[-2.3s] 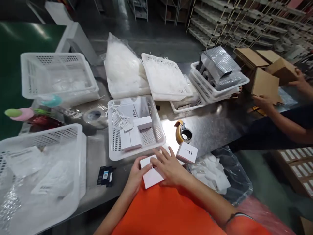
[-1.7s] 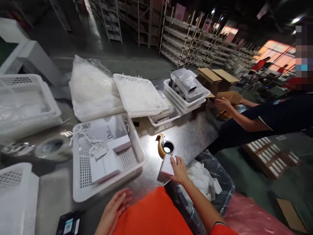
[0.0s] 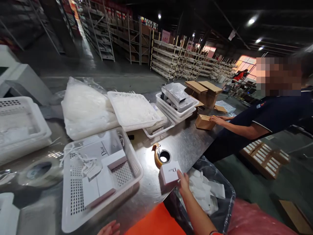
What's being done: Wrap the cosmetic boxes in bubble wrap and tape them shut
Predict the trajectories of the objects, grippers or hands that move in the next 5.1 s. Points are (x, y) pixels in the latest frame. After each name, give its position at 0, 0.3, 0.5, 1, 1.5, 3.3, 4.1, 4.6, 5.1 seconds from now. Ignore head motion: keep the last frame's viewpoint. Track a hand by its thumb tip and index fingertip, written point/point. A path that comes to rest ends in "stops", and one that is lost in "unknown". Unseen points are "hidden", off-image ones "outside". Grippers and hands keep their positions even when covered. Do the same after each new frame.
white Dior box: (170, 174) (171, 171) (173, 169) (170, 165) stops
right hand: (176, 170)/(179, 172) (168, 170)/(168, 176) (172, 169)/(173, 172) (173, 172)/(183, 167) (130, 193)/(124, 190) unknown

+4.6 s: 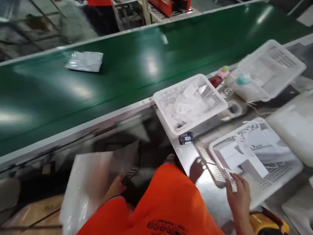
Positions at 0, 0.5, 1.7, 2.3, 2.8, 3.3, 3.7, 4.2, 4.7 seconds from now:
white Dior box lid: (237, 159) (237, 159) (241, 210) (234, 210) outside outside (234, 192) (207, 177) (197, 160)
white box base with black foam lining: hidden hidden outside outside outside outside outside (241, 232) (220, 196)
right hand: (226, 178)/(227, 173) (229, 190)/(227, 183) (264, 229)/(252, 217) (219, 227)/(240, 192) outside/(269, 225) outside/(270, 221) outside (244, 231)/(231, 220) (210, 198)/(213, 205)

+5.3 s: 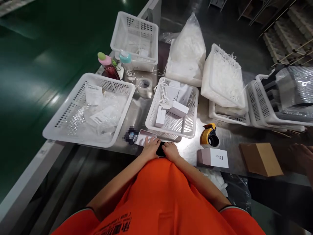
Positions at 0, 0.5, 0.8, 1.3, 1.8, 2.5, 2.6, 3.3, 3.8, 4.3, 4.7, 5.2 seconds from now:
black foam strip: hidden hidden (173, 142) (188, 145) (191, 146) stops
small black tag with white label: hidden hidden hidden (131, 135) (134, 139) (164, 149) (166, 148) (167, 149) (165, 148) stops
left hand: (157, 156)/(162, 140) (156, 155)/(161, 140) (157, 155)/(162, 140) (134, 141)/(131, 137) (135, 144)/(132, 142) (156, 150)/(160, 144) (159, 149)/(163, 144) (156, 155)/(163, 140) stops
right hand: (164, 149)/(163, 148) (162, 149)/(160, 142) (170, 144)/(170, 142) (189, 147)/(189, 144) (182, 147)/(181, 144) (167, 149)/(166, 145) (169, 150)/(168, 145) (169, 150)/(169, 147) (168, 150)/(167, 146) (170, 151)/(167, 149) stops

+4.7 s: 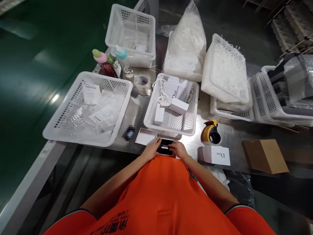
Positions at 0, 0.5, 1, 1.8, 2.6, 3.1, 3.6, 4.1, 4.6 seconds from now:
black foam strip: (186, 147) (186, 147) (186, 147) hidden hidden hidden hidden (177, 130) (165, 143)
left hand: (156, 153)/(163, 139) (156, 153)/(162, 139) (156, 153)/(162, 139) (156, 152)/(163, 149) (160, 156)/(167, 153) (163, 160)/(167, 154) (164, 156)/(168, 151) (159, 151)/(165, 147) (143, 145)/(145, 146)

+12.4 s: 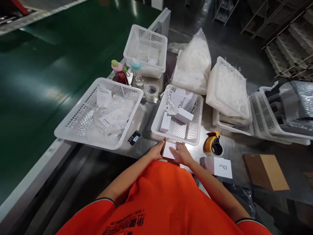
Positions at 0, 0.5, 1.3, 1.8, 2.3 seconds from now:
white Dior box lid: (171, 150) (171, 149) (169, 151) (172, 154) (179, 161)
left hand: (165, 159)/(166, 138) (166, 159)/(166, 139) (166, 150)/(165, 143) unknown
right hand: (174, 160)/(170, 148) (174, 160)/(170, 148) (171, 160)/(169, 149) (172, 159)/(179, 147) (181, 161)/(185, 155)

